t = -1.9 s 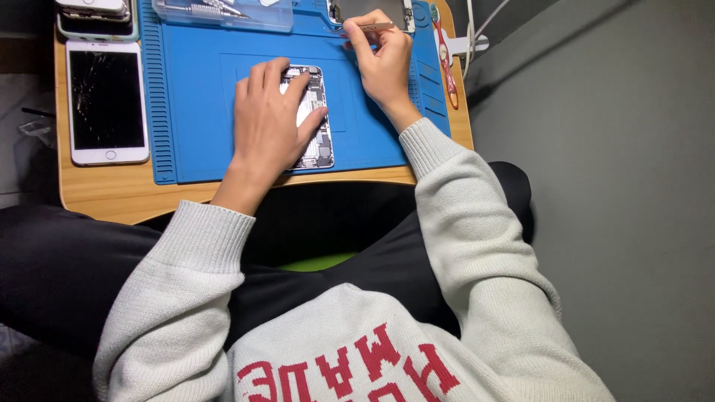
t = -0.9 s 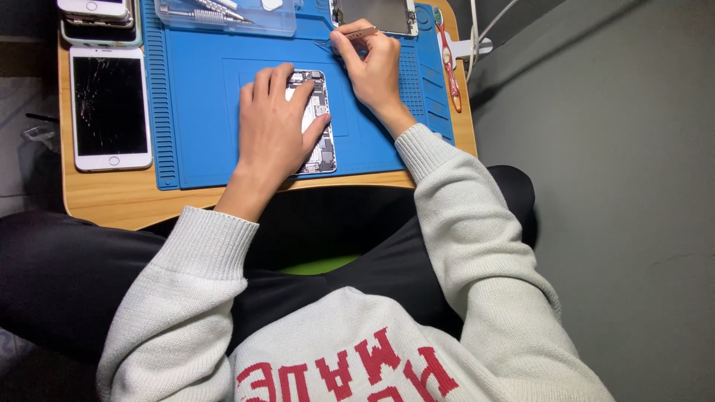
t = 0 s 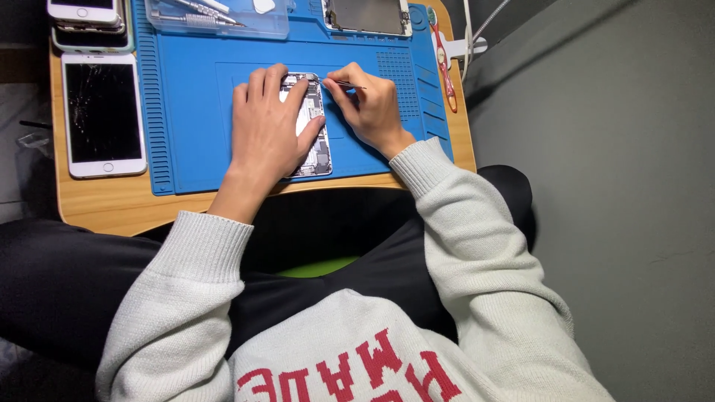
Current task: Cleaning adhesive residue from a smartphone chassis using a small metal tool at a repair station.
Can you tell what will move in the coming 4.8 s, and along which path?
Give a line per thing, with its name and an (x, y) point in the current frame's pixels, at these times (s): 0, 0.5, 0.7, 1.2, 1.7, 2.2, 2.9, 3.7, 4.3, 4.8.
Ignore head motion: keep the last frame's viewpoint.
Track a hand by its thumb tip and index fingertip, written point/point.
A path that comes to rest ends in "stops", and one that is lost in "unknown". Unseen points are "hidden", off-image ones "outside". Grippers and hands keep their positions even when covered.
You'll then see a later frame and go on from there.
metal tweezers: (344, 84) (343, 84) (340, 89) (358, 62) (351, 42) (351, 45) (349, 46) (348, 46) (342, 49) (342, 48)
small silver metal plate: hidden (314, 77) (315, 79) (315, 58) (313, 52) (312, 50) stops
right hand: (326, 83)/(330, 81) (325, 84)/(331, 83) (325, 87)/(330, 87) (341, 56)/(338, 64) (340, 32)/(335, 57) (334, 41)/(333, 50) (334, 40)/(333, 50) (332, 40)/(330, 48) (326, 44)/(323, 49) (325, 43)/(321, 49)

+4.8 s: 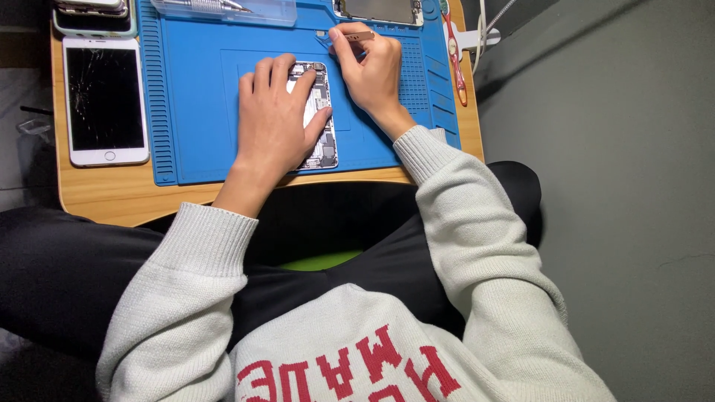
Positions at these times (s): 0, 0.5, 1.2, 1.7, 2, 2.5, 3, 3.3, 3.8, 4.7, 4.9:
metal tweezers: (351, 37) (360, 35) (357, 50) (350, 80) (347, 84) (346, 85) (345, 84) (344, 85) (339, 72) (342, 61) (342, 61)
right hand: (333, 31)/(329, 38) (342, 28)/(338, 37) (362, 59)/(365, 48) (340, 78)/(335, 76) (337, 79)/(333, 77) (336, 81)/(335, 80) (335, 81)/(336, 80) (332, 81)/(334, 80) (340, 55)/(338, 66) (329, 63)/(333, 61) (329, 64)/(332, 60)

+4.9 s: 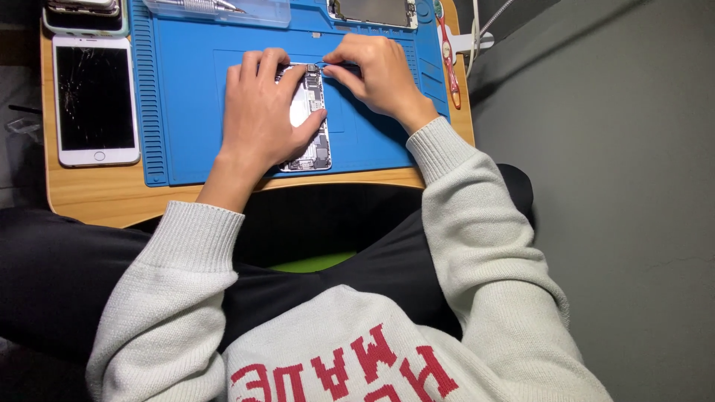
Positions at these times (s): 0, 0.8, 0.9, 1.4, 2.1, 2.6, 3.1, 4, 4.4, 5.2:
left hand: (323, 110)/(303, 71) (324, 110)/(302, 70) (324, 110)/(303, 69) (323, 114)/(306, 70) (328, 117)/(306, 67) (328, 115)/(311, 61) (327, 116)/(315, 63) (327, 112)/(310, 62) (305, 68)/(304, 52) (314, 68)/(316, 67)

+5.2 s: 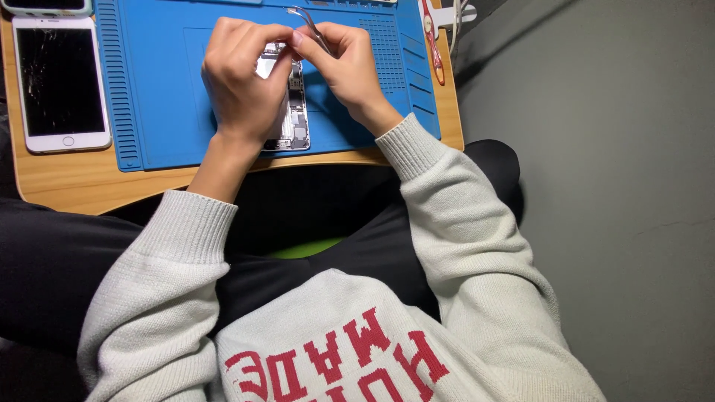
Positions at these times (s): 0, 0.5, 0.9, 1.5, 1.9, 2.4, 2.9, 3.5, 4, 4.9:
metal tweezers: (313, 29) (322, 41) (318, 44) (319, 41) (322, 41) (317, 27) (314, 7) (301, 7) (301, 9) outside
small dark phone component: (294, 37) (300, 42) (292, 38) (297, 39) (296, 40) (298, 33) (301, 11) (292, 12) (292, 13) (296, 17)
left hand: (289, 40)/(290, 38) (295, 44)/(301, 42) (289, 40)/(292, 35) (298, 49)/(301, 41) (299, 47)/(306, 50) (290, 59)/(297, 41) (290, 73)/(285, 52) stops
right hand: (292, 37)/(290, 43) (298, 49)/(300, 51) (294, 43)/(298, 40) (305, 46)/(304, 43) (303, 44)/(302, 40) (307, 34)/(302, 28) (305, 11)/(305, 7) (296, 10)/(294, 4) (295, 8)/(292, 5) (296, 2)/outside

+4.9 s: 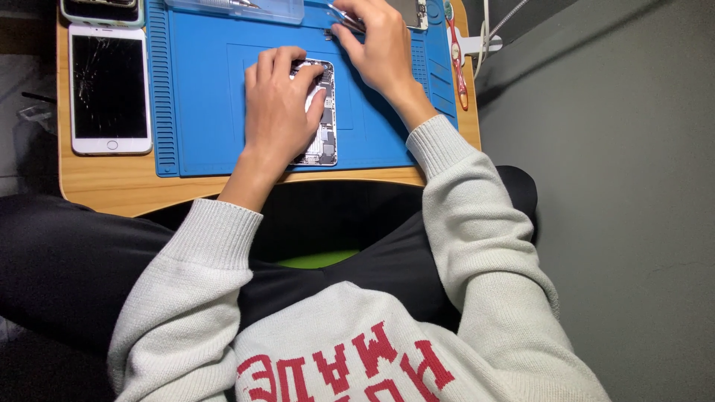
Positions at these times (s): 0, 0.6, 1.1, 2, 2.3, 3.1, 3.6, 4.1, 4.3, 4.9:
metal tweezers: (347, 19) (432, 43) (423, 54) (423, 71) stops
blue-handled screwdriver: hidden hidden hidden outside outside (357, 49) (347, 42) (342, 46) (342, 47) (336, 48)
left hand: (322, 90)/(320, 71) (321, 90)/(318, 69) (322, 91)/(321, 70) (324, 111)/(313, 81) (324, 113)/(306, 83) (337, 122)/(320, 75) (329, 99)/(321, 72) (329, 103)/(319, 73) (330, 104)/(321, 71) (330, 103)/(316, 73)
right hand: (333, 25)/(335, 6) (432, 47)/(432, 33) (416, 52)/(423, 42) outside outside (355, 52)/(355, 31) (340, 55)/(351, 18) (335, 59)/(346, 24) (334, 62)/(345, 29) (336, 52)/(330, 30)

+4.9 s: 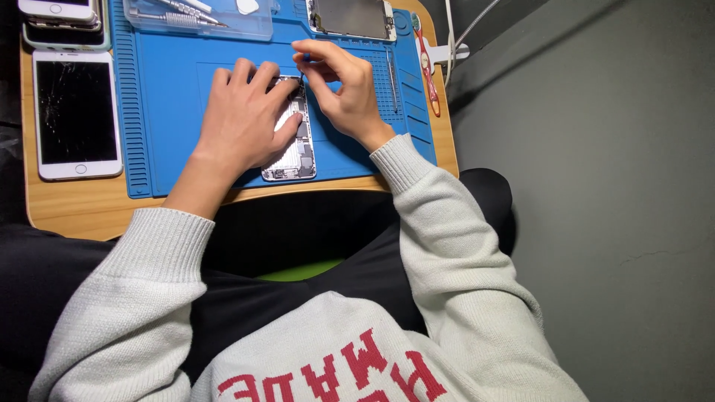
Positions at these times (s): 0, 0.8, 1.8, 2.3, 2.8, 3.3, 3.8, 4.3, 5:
blue-handled screwdriver: (302, 63) (302, 61) (309, 55) (312, 54) (319, 52) (330, 52) (328, 56) (325, 57) outside
left hand: (302, 116)/(285, 87) (301, 116)/(287, 89) (300, 115)/(288, 87) (300, 115)/(290, 85) (300, 115)/(292, 81) (299, 115)/(293, 83) (298, 104)/(290, 80) (286, 83)/(286, 85) (287, 72)/(279, 74)
right hand: (302, 66)/(294, 46) (304, 61)/(295, 44) (308, 60)/(303, 33) (306, 61)/(308, 28) (313, 58)/(320, 24) (324, 54)/(331, 27) (320, 56)/(333, 34) (317, 52)/(332, 49) outside

